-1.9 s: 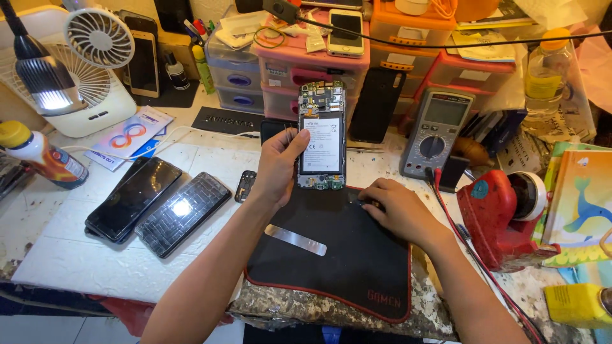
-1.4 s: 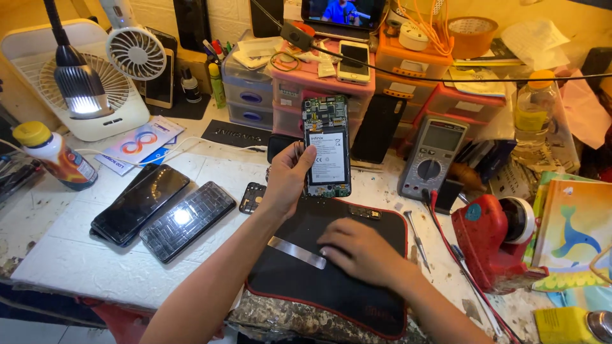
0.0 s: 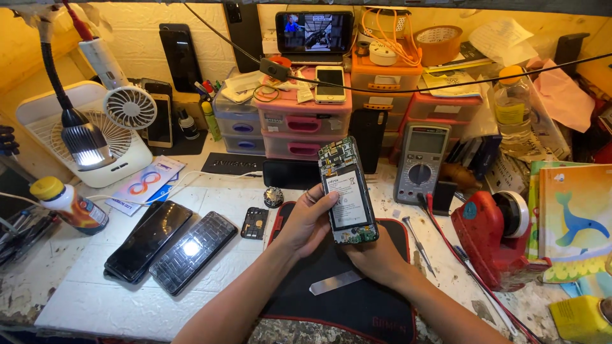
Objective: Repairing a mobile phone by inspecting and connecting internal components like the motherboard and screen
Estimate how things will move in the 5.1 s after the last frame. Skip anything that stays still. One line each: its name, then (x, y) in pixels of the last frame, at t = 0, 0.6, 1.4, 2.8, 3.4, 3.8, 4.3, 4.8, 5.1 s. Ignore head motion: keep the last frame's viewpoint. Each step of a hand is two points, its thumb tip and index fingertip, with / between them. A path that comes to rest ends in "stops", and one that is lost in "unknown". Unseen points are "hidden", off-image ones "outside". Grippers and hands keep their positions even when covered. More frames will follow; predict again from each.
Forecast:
opened smartphone with exposed circuit board: (346, 190) (298, 157) (307, 166) (310, 167) (309, 167) (309, 169) (313, 170) (330, 184) (355, 215)
phone battery with white label: (347, 200) (301, 166) (309, 174) (311, 176) (310, 177) (310, 178) (315, 180) (333, 194) (348, 227)
flat metal pry tool: (336, 282) (336, 282) (334, 282) (349, 284) (423, 233) hidden hidden hidden (425, 253)
curved metal tweezers: hidden (333, 265) (339, 271) (342, 281) (410, 209) (417, 225) (411, 229) hidden hidden
left hand: (335, 197)/(341, 184) (288, 163)/(293, 154) (296, 171)/(301, 164) (298, 172)/(303, 168) (298, 172)/(303, 168) (298, 174)/(304, 169) (302, 176)/(307, 174) (323, 188)/(324, 189) (337, 219)/(345, 216)
right hand: (343, 242)/(339, 229) (348, 260)/(367, 276) (351, 285)/(357, 268) (355, 290)/(361, 285) (413, 220)/(422, 218) (424, 234)/(430, 234) (416, 241)/(425, 242) (388, 201)/(389, 201) (341, 234)/(335, 217)

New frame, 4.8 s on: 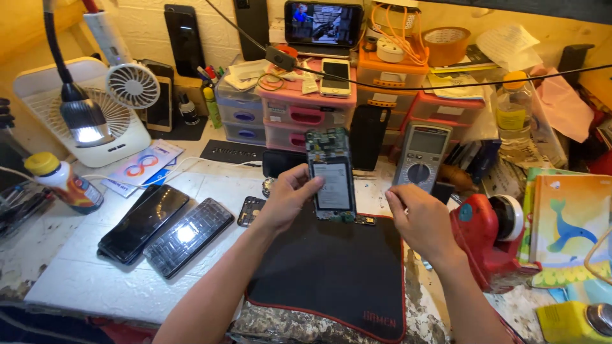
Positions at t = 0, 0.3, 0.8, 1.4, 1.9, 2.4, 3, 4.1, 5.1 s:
opened smartphone with exposed circuit board: (331, 175) (354, 207) (352, 201) (355, 208) (352, 211) (352, 213) (351, 214) (356, 220) (357, 227)
phone battery with white label: (333, 185) (346, 219) (343, 212) (347, 218) (344, 220) (345, 221) (344, 223) (346, 228) (350, 234)
left hand: (324, 178)/(324, 180) (336, 210)/(344, 207) (341, 202)/(336, 205) (346, 207)/(345, 210) (344, 209)/(345, 211) (344, 211)/(345, 213) (346, 211)/(347, 213) (348, 211)/(346, 216) (351, 215)/(354, 221)
right hand: (388, 196)/(389, 196) (339, 225)/(333, 209) (368, 198)/(392, 180) (363, 201)/(365, 195) (364, 205)/(363, 198) (365, 205)/(364, 199) (366, 205)/(365, 203) (363, 208)/(373, 187) (358, 211)/(374, 185)

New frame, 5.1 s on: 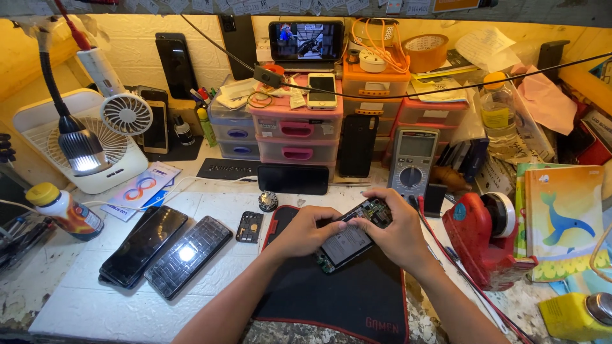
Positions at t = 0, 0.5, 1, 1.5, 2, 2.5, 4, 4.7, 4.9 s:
opened smartphone with exposed circuit board: (352, 235) (348, 208) (342, 214) (342, 205) (343, 199) (343, 200) (333, 190) stops
phone battery with white label: (345, 243) (344, 217) (339, 223) (340, 214) (343, 208) (343, 208) (335, 198) (330, 192) (331, 193)
left hand: (345, 224)/(348, 229) (337, 204)/(344, 203) (326, 198)/(337, 201) (321, 192)/(334, 188) (322, 197)/(332, 184) (322, 195)/(332, 182) (315, 191)/(320, 178) stops
right hand: (351, 219)/(365, 193) (340, 230)/(342, 213) (340, 235)/(343, 208) (346, 221)/(351, 196) (360, 212)/(353, 191) (363, 213)/(356, 190) (357, 221)/(345, 197) (357, 213)/(350, 196) (354, 214)/(358, 187)

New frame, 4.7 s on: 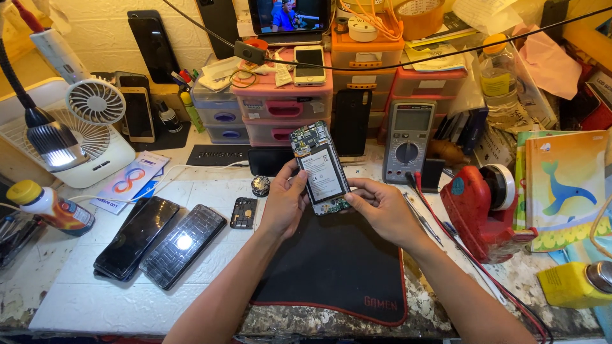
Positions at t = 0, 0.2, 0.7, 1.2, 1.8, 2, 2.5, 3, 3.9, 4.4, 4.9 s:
opened smartphone with exposed circuit board: (321, 168) (322, 170) (319, 168) (302, 158) (294, 158) (300, 166) (302, 174) (313, 182) stops
phone battery with white label: (322, 175) (323, 177) (323, 179) (320, 208) (320, 259) (322, 264) stops
left hand: (304, 171)/(307, 157) (306, 173)/(310, 159) (306, 174)/(308, 159) (284, 164)/(286, 152) (272, 160)/(279, 148) (288, 161)/(290, 148) (315, 179)/(292, 157) (327, 189)/(299, 163) (322, 189)/(297, 165) stops
right hand: (351, 195)/(343, 178) (347, 197)/(351, 169) (341, 200)/(343, 191) (341, 206)/(338, 200) (336, 243)/(333, 239) (336, 238)/(335, 231) (336, 239)/(334, 228) (408, 172)/(403, 172) (515, 208)/(502, 212) (509, 205)/(501, 211) (515, 213)/(506, 220)

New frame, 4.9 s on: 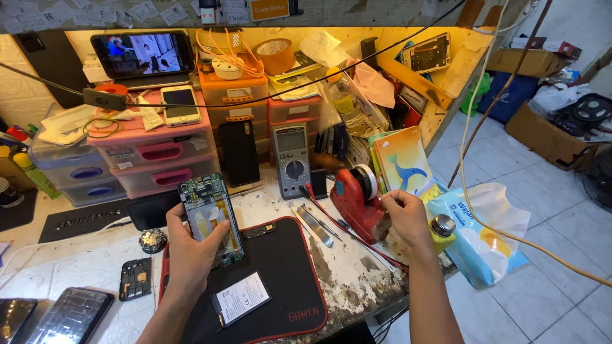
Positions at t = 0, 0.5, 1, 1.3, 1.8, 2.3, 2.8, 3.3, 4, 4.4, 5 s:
left hand: (225, 222)/(194, 204) (225, 224)/(194, 205) (224, 223)/(194, 204) (228, 223)/(197, 206) (228, 224)/(201, 206) (226, 223)/(199, 205) (231, 221)/(204, 205) (229, 212)/(209, 201) (230, 210)/(223, 207) (228, 213)/(223, 211) (229, 216)/(224, 212)
right hand: (384, 197)/(380, 204) (393, 209)/(391, 212) (395, 219)/(391, 220) (398, 221)/(394, 225) (397, 219)/(397, 219) (397, 220)/(397, 223) (404, 224)/(405, 227) (233, 201)/(237, 202) (242, 212)/(243, 216) (238, 218)/(240, 222) (238, 218)/(240, 222)

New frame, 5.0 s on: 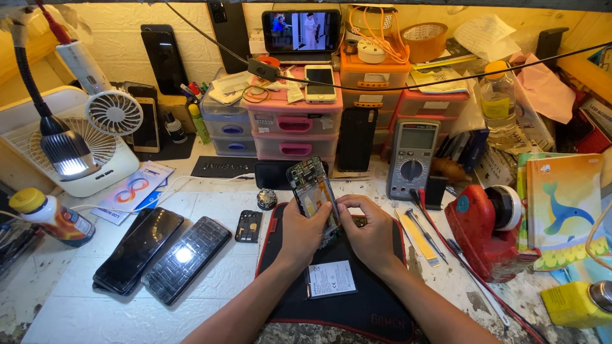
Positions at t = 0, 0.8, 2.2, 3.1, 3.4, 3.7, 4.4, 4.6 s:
opened smartphone with exposed circuit board: (315, 202) (314, 202) (308, 200) (329, 211) stops
left hand: (331, 200)/(327, 194) (330, 200)/(329, 196) (325, 197)/(323, 188) (349, 214)/(344, 208) (349, 214)/(344, 208) (349, 214)/(345, 208) (350, 214)/(345, 209) (347, 211)/(340, 204)
right hand: (339, 204)/(340, 209) (340, 206)/(340, 210) (334, 206)/(335, 208) (354, 193)/(354, 196) (354, 193)/(354, 196) (354, 193)/(353, 195) (353, 194)/(355, 195) (360, 188)/(361, 191)

